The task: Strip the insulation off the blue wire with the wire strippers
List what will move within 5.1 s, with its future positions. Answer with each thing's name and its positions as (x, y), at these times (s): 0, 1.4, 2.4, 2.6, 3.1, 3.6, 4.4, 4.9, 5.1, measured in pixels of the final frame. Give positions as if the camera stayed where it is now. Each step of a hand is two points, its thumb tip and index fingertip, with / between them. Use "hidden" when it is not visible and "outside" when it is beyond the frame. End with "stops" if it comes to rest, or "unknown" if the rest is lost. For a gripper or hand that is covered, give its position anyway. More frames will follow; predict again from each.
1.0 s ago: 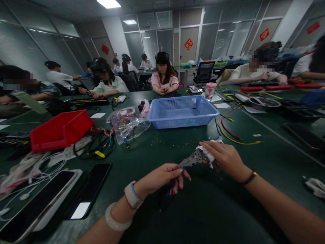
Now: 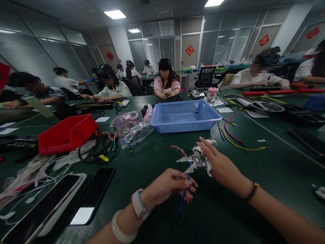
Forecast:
blue wire with bare copper end: (187, 184) (186, 171) (184, 170) (181, 167) (173, 159) (174, 156) (177, 161) stops
wire strippers with tissue-wrapped handles: (201, 158) (203, 150) (222, 107) (213, 111) (200, 138) (198, 146) (199, 151) (201, 160) (201, 165)
left hand: (194, 184)/(196, 186) (190, 177)/(192, 181) (189, 174)/(191, 177) (186, 170)/(186, 172) (176, 156)/(183, 157) (176, 159)/(181, 160) (178, 165)/(182, 166) stops
right hand: (214, 164)/(198, 144) (212, 150)/(203, 144) (226, 103)/(225, 103) (221, 110)/(216, 106) (204, 143)/(198, 134) (204, 149)/(197, 142) (206, 152)/(198, 149) unknown

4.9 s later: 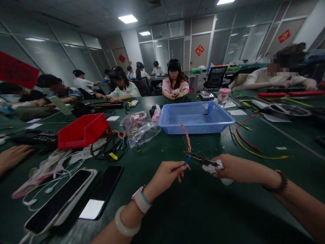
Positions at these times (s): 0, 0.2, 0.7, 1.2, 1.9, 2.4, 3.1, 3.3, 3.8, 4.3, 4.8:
blue wire with bare copper end: (186, 163) (185, 163) (184, 156) (183, 154) (182, 154) (187, 162) (187, 163) (187, 164) (188, 167) (186, 167) (187, 173)
wire strippers with tissue-wrapped handles: (210, 166) (211, 171) (210, 170) (206, 169) (211, 152) (206, 149) (206, 152) (207, 154) stops
left hand: (186, 167)/(190, 170) (185, 167)/(189, 168) (181, 161)/(186, 162) (180, 159)/(185, 161) (179, 158)/(184, 161) (185, 165)/(190, 169) (184, 166)/(188, 171) (184, 166)/(187, 172) (186, 169)/(188, 175) (186, 168)/(191, 172) (188, 173)/(195, 177)

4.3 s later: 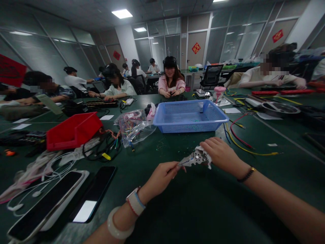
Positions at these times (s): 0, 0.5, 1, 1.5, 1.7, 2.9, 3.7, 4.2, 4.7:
blue wire with bare copper end: (180, 166) (181, 172) (183, 171) (183, 172) (183, 172) (184, 175) stops
wire strippers with tissue-wrapped handles: (202, 155) (202, 154) (199, 152) (197, 150) (197, 151) (199, 152) (201, 152) (203, 155) (201, 151)
left hand: (179, 167)/(185, 171) (182, 172)/(189, 176) (187, 178)/(189, 181) (187, 175)/(190, 176) (188, 176)/(190, 177) (188, 179)/(192, 182) (187, 179)/(193, 185) (186, 176)/(191, 185) (186, 177)/(190, 182)
right hand: (203, 152)/(200, 148) (209, 147)/(198, 142) (208, 149)/(194, 143) (208, 150)/(194, 137) (205, 150)/(195, 141) (207, 152)/(195, 143) (209, 149)/(196, 141) (205, 149)/(199, 144) (209, 148)/(197, 142)

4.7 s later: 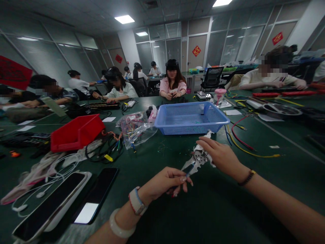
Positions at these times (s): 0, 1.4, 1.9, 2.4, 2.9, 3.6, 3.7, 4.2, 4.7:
blue wire with bare copper end: (187, 176) (184, 173) (185, 174) (185, 172) (180, 165) (181, 165) (181, 164) (178, 165) (179, 171)
wire strippers with tissue-wrapped handles: (202, 153) (198, 154) (195, 157) (197, 157) (210, 142) (206, 126) (206, 127) (204, 145) (202, 155)
left hand: (188, 178)/(192, 184) (188, 178)/(191, 178) (190, 180)/(192, 179) (189, 180)/(192, 179) (184, 170)/(187, 169) (185, 169)/(188, 168) (185, 168)/(187, 168) (184, 168)/(181, 169) (187, 171)/(180, 170)
right hand: (210, 150)/(198, 143) (208, 155)/(199, 143) (205, 155)/(199, 147) (208, 158)/(201, 153) (207, 151)/(207, 149) (202, 126)/(196, 126) (202, 127)/(196, 126) (210, 151)/(200, 139) (213, 160)/(202, 149)

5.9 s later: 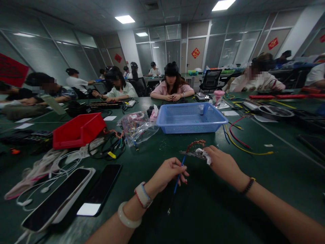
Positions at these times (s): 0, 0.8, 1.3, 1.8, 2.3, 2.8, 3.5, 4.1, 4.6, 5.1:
blue wire with bare copper end: (181, 167) (183, 165) (184, 161) (180, 156) (177, 155) (178, 153) (176, 151) (186, 163) stops
wire strippers with tissue-wrapped handles: (203, 155) (204, 158) (207, 169) (201, 171) (200, 169) (197, 171) (217, 151) (207, 154) stops
left hand: (188, 168)/(182, 167) (189, 169)/(189, 167) (185, 167)/(190, 168) (181, 160)/(185, 160) (178, 157)/(178, 166) (178, 155)/(177, 163) (176, 153)/(175, 160) (186, 165)/(183, 171) stops
right hand: (211, 158)/(204, 152) (207, 160)/(206, 161) (205, 178)/(207, 181) (197, 177)/(197, 185) (198, 181)/(192, 178) (197, 180)/(185, 175) (211, 158)/(203, 156) (217, 162)/(205, 143) stops

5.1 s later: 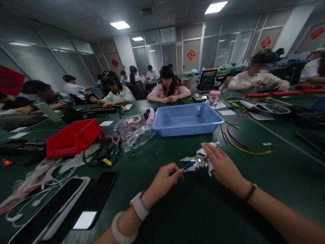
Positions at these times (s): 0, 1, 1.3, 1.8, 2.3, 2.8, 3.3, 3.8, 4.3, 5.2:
left hand: (183, 170)/(181, 177) (184, 171)/(181, 178) (183, 169)/(187, 174) (184, 172)/(187, 179) (184, 173)/(187, 179) (184, 173)/(186, 178) (184, 173)/(186, 179) (185, 174)/(187, 181) (185, 174)/(189, 176) (185, 176)/(189, 180)
right hand: (216, 164)/(202, 145) (212, 163)/(203, 153) (212, 164)/(202, 155) (213, 161)/(202, 152) (214, 163)/(202, 151) (215, 163)/(202, 149) (213, 162)/(204, 154) stops

